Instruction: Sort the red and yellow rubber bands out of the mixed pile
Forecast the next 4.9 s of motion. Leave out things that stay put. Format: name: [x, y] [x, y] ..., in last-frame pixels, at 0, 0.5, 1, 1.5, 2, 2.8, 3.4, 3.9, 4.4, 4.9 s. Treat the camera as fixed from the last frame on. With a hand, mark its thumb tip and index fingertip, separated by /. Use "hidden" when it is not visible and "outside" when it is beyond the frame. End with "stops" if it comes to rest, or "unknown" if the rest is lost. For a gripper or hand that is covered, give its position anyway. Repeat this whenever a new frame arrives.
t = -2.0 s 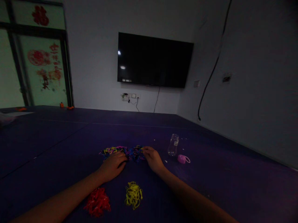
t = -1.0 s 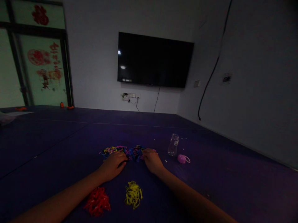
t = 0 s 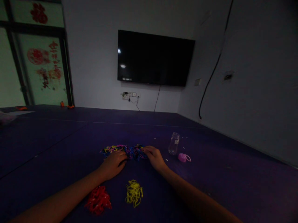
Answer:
yellow rubber band: [142, 149] [135, 176] hidden hidden hidden hidden hidden hidden hidden hidden
right hand: [144, 149]/[140, 154] [135, 167]/[136, 179] [138, 159]/[138, 171] [157, 146]/[156, 152] [153, 149]/[153, 153] [150, 147]/[146, 149] [145, 151]/[142, 148] [145, 154]/[143, 156] [145, 153]/[141, 151] [138, 176]/[136, 185]

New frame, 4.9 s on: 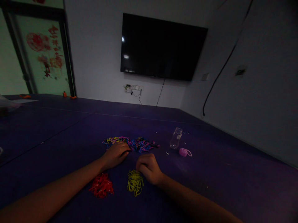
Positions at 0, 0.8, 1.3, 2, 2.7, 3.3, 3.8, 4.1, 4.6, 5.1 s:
left hand: [128, 153]/[132, 152] [120, 142]/[122, 141] [122, 145]/[122, 140] [124, 145]/[118, 138] [123, 141]/[122, 140] [122, 139]/[123, 139] [123, 147]/[125, 148] stops
right hand: [139, 166]/[137, 174] [141, 154]/[139, 157] [140, 154]/[138, 157] stops

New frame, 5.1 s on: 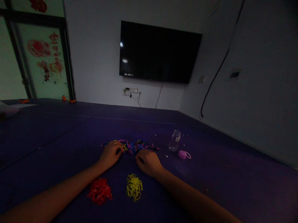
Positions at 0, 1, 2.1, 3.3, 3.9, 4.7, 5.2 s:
left hand: [121, 151]/[123, 153] [121, 151]/[124, 152] [123, 153]/[127, 155] [127, 155]/[130, 159] [125, 153]/[128, 156] [126, 155]/[125, 159] [126, 156]/[124, 160]
right hand: [138, 158]/[136, 161] [138, 159]/[136, 161] [137, 159]/[137, 161] [133, 164]/[126, 159] [134, 162]/[128, 156] [132, 166]/[124, 159] [132, 167]/[125, 160]

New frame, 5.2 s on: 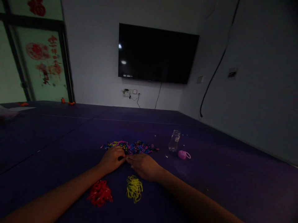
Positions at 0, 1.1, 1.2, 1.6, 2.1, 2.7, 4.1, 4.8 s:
left hand: [126, 158]/[124, 161] [126, 156]/[127, 159] stops
right hand: [132, 168]/[125, 161] [134, 164]/[131, 165] [134, 164]/[131, 165] [133, 165]/[130, 168] [133, 166]/[128, 165] [132, 166]/[127, 165] stops

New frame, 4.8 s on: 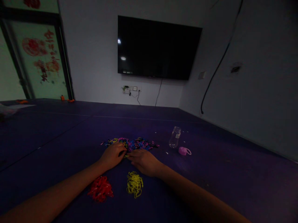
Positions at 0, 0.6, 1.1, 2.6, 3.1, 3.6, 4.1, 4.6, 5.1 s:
small bunch of yellow rubber bands: [127, 156] [127, 157] [131, 158] [134, 172] stops
left hand: [124, 152]/[127, 154] [125, 152]/[127, 154] [125, 152]/[128, 154] [123, 149]/[128, 150] [122, 147]/[127, 147] [113, 141]/[117, 140] [116, 143]/[119, 142] [121, 147]/[123, 149] [121, 147]/[124, 148]
right hand: [132, 164]/[126, 161] [132, 165]/[126, 162] [134, 161]/[130, 165] [138, 153]/[138, 158] [134, 158]/[129, 156] [134, 158]/[129, 157] [134, 159]/[129, 157] [134, 159]/[129, 159] [134, 160]/[130, 161]

